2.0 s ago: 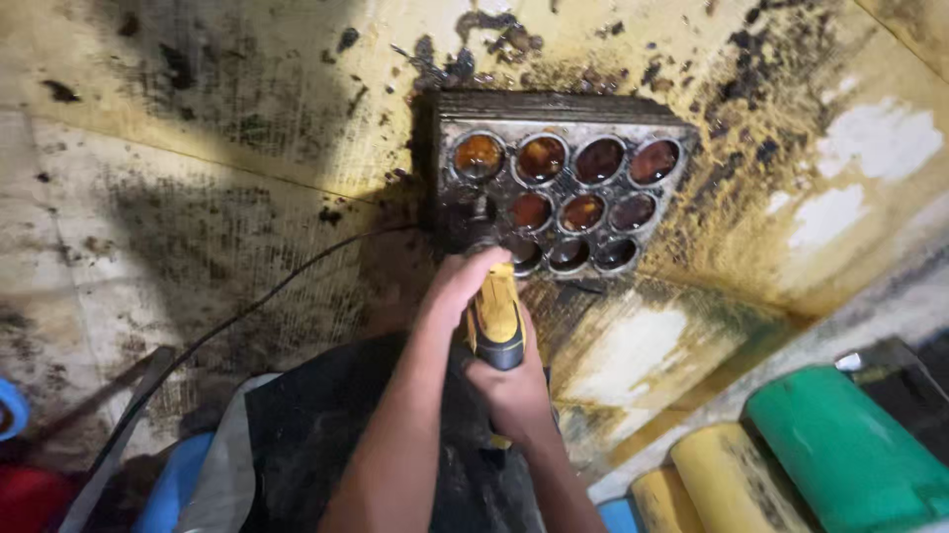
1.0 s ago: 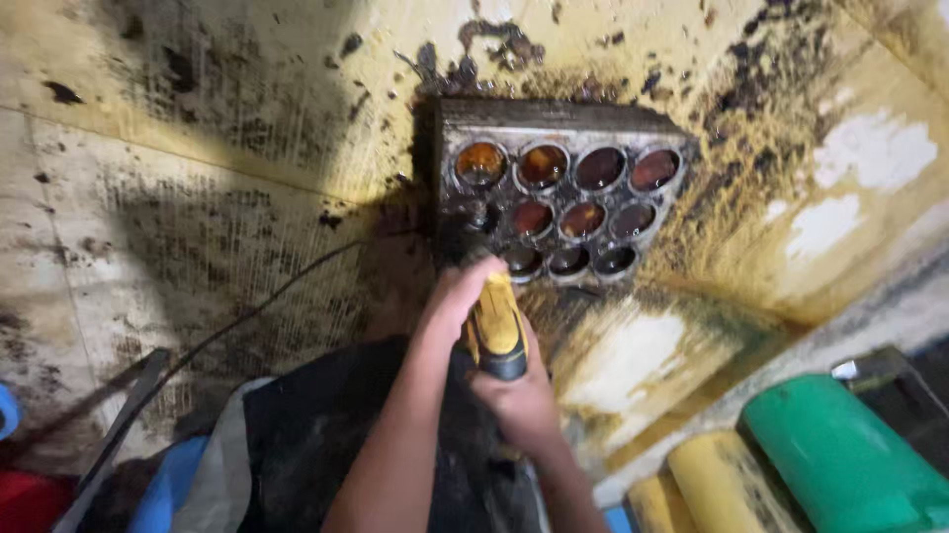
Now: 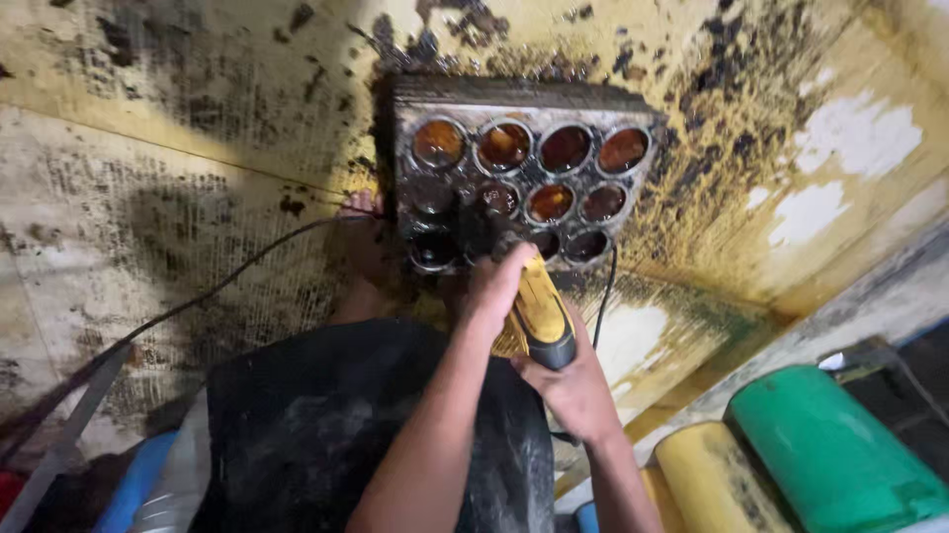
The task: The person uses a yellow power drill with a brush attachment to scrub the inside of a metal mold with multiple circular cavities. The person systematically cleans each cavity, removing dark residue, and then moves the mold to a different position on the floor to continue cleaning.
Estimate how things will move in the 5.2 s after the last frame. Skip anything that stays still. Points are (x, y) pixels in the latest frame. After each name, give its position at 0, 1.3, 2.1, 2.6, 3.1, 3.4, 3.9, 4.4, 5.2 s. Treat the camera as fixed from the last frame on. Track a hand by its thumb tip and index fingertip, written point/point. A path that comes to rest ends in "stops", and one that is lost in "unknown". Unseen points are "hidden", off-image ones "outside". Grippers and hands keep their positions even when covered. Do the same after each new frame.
yellow power drill with brush attachment: (540, 306) (504, 299) (513, 294) (524, 287) (486, 311) (474, 297) (518, 332) (558, 304) (551, 296)
left hand: (529, 245)/(523, 260) (503, 241)/(507, 261) (518, 244)/(514, 267) (514, 234)/(506, 256) (470, 262)/(485, 265) (475, 241)/(476, 253) (511, 272)/(515, 277) (555, 244)/(544, 257) (541, 242)/(537, 252)
right hand: (514, 358)/(546, 293) (493, 354)/(534, 292) (487, 352)/(508, 306) (493, 346)/(510, 293) (480, 385)/(517, 315) (455, 347)/(490, 289) (497, 392)/(530, 327) (538, 355)/(570, 292) (529, 350)/(555, 294)

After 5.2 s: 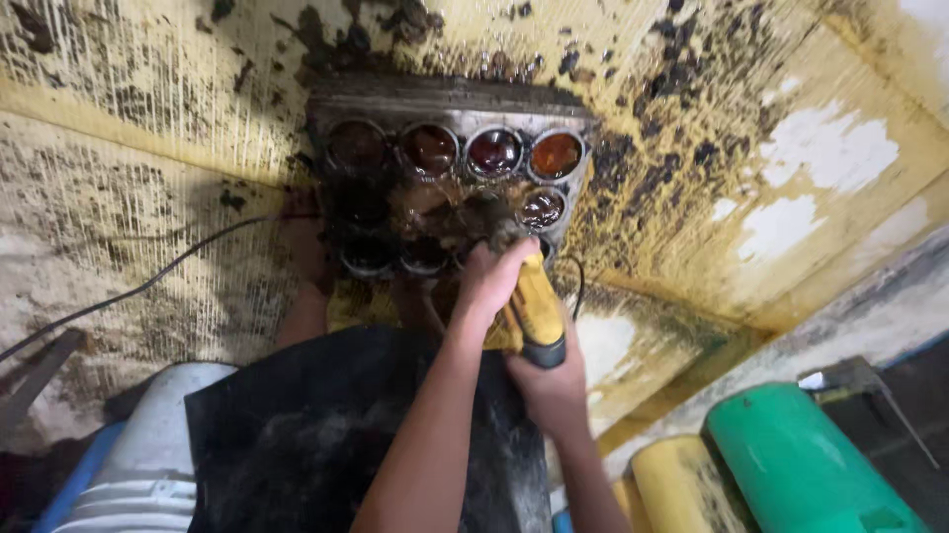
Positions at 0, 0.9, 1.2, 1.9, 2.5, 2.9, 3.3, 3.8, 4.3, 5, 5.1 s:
yellow power drill with brush attachment: (535, 303) (541, 293) (541, 291) (539, 283) (529, 295) (528, 307) (583, 307) (580, 302) (579, 301) (580, 306) (587, 303)
left hand: (528, 248)/(523, 258) (542, 249)/(526, 264) (540, 242)/(522, 260) (530, 233)/(525, 252) (536, 246)/(525, 262) (529, 255)/(518, 270) (579, 255)/(562, 267) (582, 250)/(573, 266) (580, 251)/(567, 268) stops
right hand: (509, 359)/(539, 302) (505, 355)/(523, 319) (513, 349)/(534, 315) (507, 344)/(525, 304) (509, 350)/(544, 299) (506, 366)/(533, 312) (556, 358)/(576, 315) (556, 361)/(571, 319) (557, 358)/(568, 327) (561, 357)/(578, 314) (557, 358)/(577, 320)

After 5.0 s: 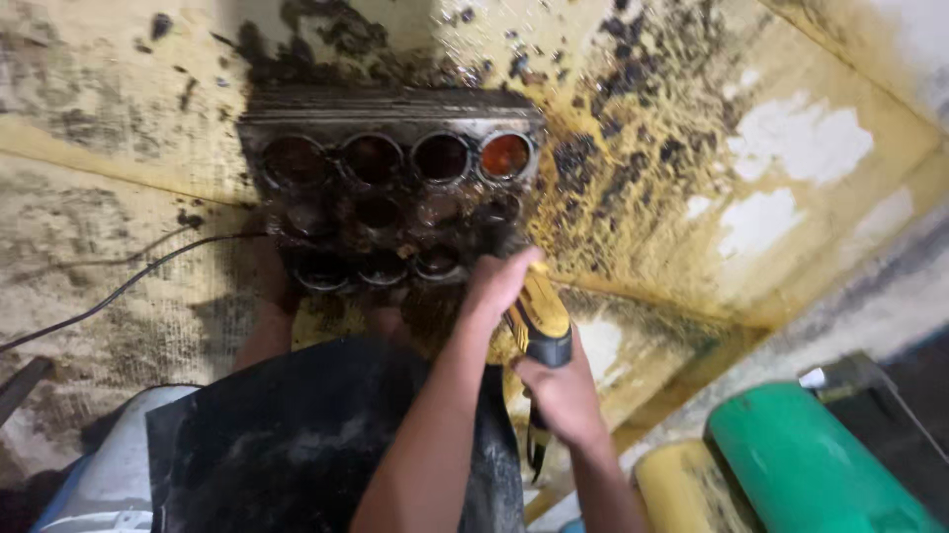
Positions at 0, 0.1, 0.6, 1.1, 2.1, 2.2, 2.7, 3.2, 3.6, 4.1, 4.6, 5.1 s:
yellow power drill with brush attachment: (541, 303) (547, 299) (558, 301) (558, 286) (541, 296) (538, 300) (554, 261) (558, 252) (578, 241) (576, 238) (569, 240) (597, 225)
left hand: (539, 249)/(532, 268) (540, 253)/(532, 271) (546, 243)/(533, 262) (552, 236)/(540, 256) (538, 244)/(524, 262) (538, 246)/(519, 264) (554, 200)/(544, 221) (548, 190)/(530, 218) (560, 178)/(552, 200) (559, 178)/(545, 207) (562, 171)/(552, 196) (572, 160)/(558, 190)
right hand: (520, 359)/(539, 312) (515, 361)/(536, 319) (526, 363)/(545, 335) (524, 346)/(534, 330) (504, 358)/(505, 342) (513, 359)/(532, 325) (534, 329)/(560, 271) (527, 318)/(540, 283) (548, 305)/(567, 261) (539, 310)/(551, 281) (548, 307)/(563, 270) (576, 287)/(589, 265)

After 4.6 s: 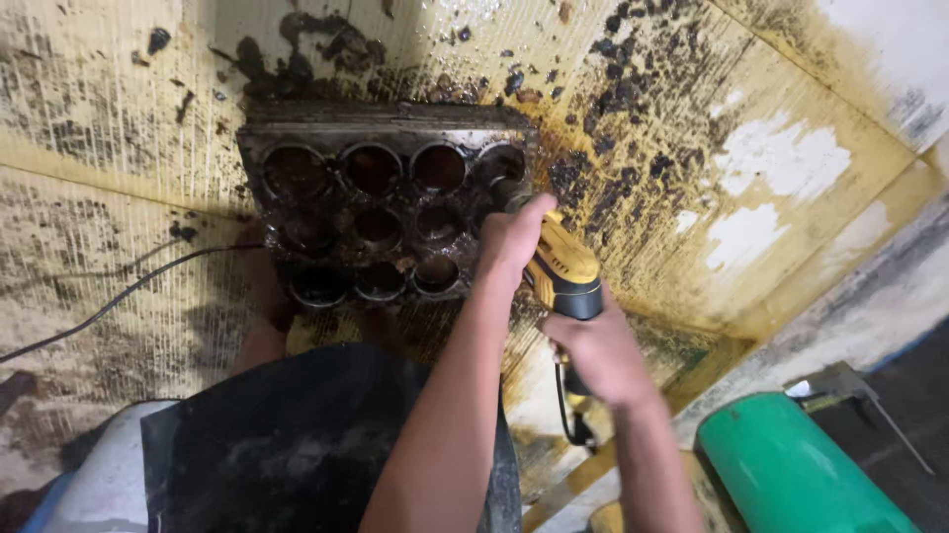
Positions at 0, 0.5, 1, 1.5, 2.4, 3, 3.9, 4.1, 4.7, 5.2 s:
yellow power drill with brush attachment: (564, 258) (589, 243) (578, 241) (579, 292) (521, 354) (500, 313) (482, 314) (493, 301) (477, 310) (483, 296)
left hand: (554, 193)/(544, 217) (563, 183)/(549, 211) (556, 186)/(550, 209) (566, 233)/(552, 262) (522, 286)/(520, 296) (484, 253)/(480, 279) (470, 254)/(479, 270) (477, 244)/(483, 264) (464, 249)/(473, 270) (467, 243)/(473, 262)
right hand: (548, 322)/(560, 287) (573, 302)/(584, 281) (553, 304)/(566, 281) (546, 352)/(555, 356) (496, 418)/(545, 344) (470, 381)/(490, 336) (454, 380)/(485, 322) (467, 374)/(484, 334) (447, 379)/(466, 308) (441, 377)/(462, 321)

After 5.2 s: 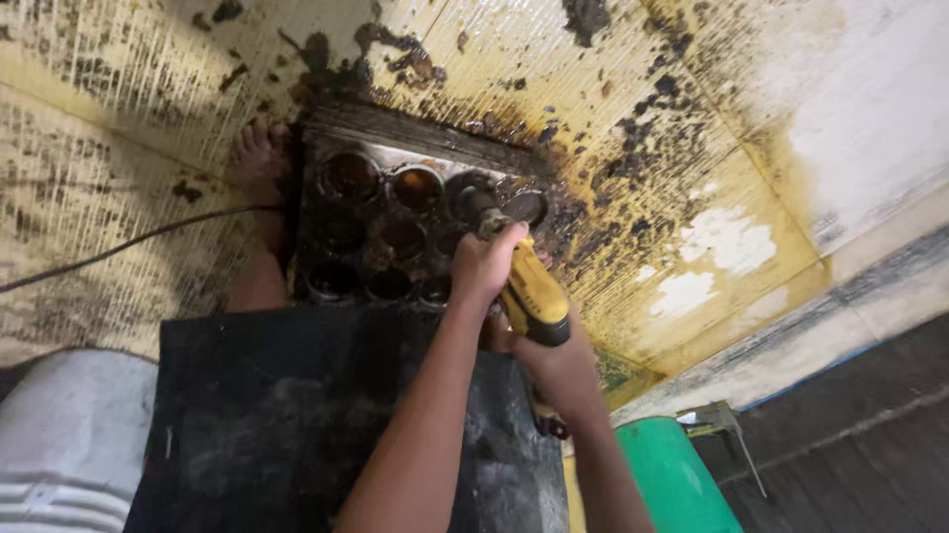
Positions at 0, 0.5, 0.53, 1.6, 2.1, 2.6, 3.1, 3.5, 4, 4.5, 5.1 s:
yellow power drill with brush attachment: (534, 284) (527, 298) (521, 308) (503, 288) (499, 282) (552, 326) (554, 308) (557, 304) (557, 309) (561, 301) (562, 312)
left hand: (522, 237)/(513, 255) (516, 251)/(517, 262) (516, 251)/(518, 262) (502, 233)/(492, 255) (493, 230)/(493, 248) (557, 264)/(549, 278) (557, 256)/(543, 275) (551, 251)/(534, 271) (552, 252)/(531, 275) (556, 249)/(545, 266) (562, 260)/(546, 279)
right hand: (502, 345)/(522, 301) (506, 364)/(522, 315) (502, 363)/(521, 315) (495, 341)/(538, 268) (484, 339)/(528, 267) (533, 372)/(561, 318) (528, 362)/(542, 332) (538, 351)/(559, 309) (547, 356)/(569, 300) (543, 346)/(581, 289) (545, 353)/(561, 324)

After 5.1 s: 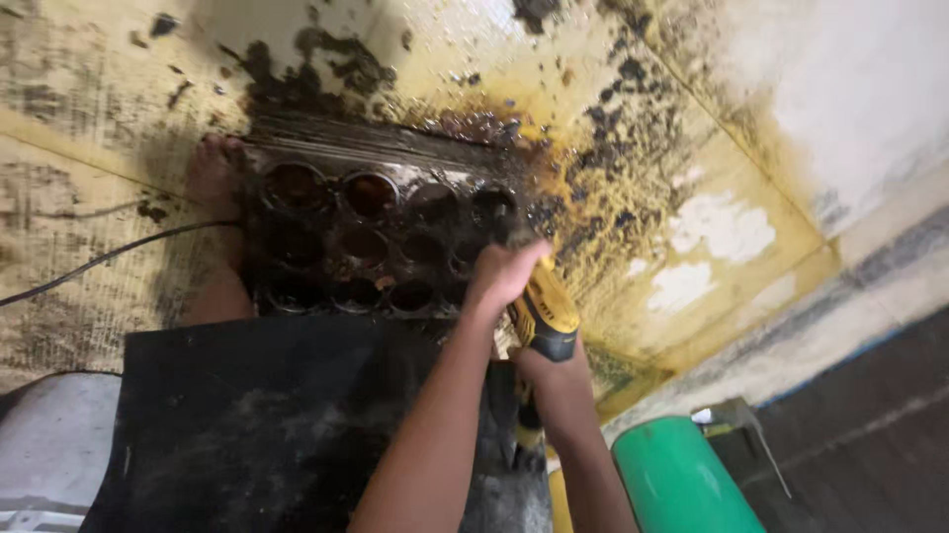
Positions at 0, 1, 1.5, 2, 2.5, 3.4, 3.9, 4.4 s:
yellow power drill with brush attachment: (544, 301) (556, 286) (480, 311) (436, 286) (445, 267) (430, 278) (451, 275) (453, 260)
left hand: (540, 244)/(528, 265) (536, 225)/(520, 246) (466, 253)/(479, 258) (421, 234)/(437, 236) (427, 212)/(439, 224) (430, 209)/(441, 223) (445, 219)/(457, 238) (444, 210)/(450, 234)
right hand: (525, 348)/(543, 314) (529, 345)/(539, 324) (475, 394)/(516, 307) (427, 366)/(469, 284) (418, 346)/(444, 260) (411, 346)/(442, 257) (434, 347)/(478, 267) (433, 332)/(463, 259)

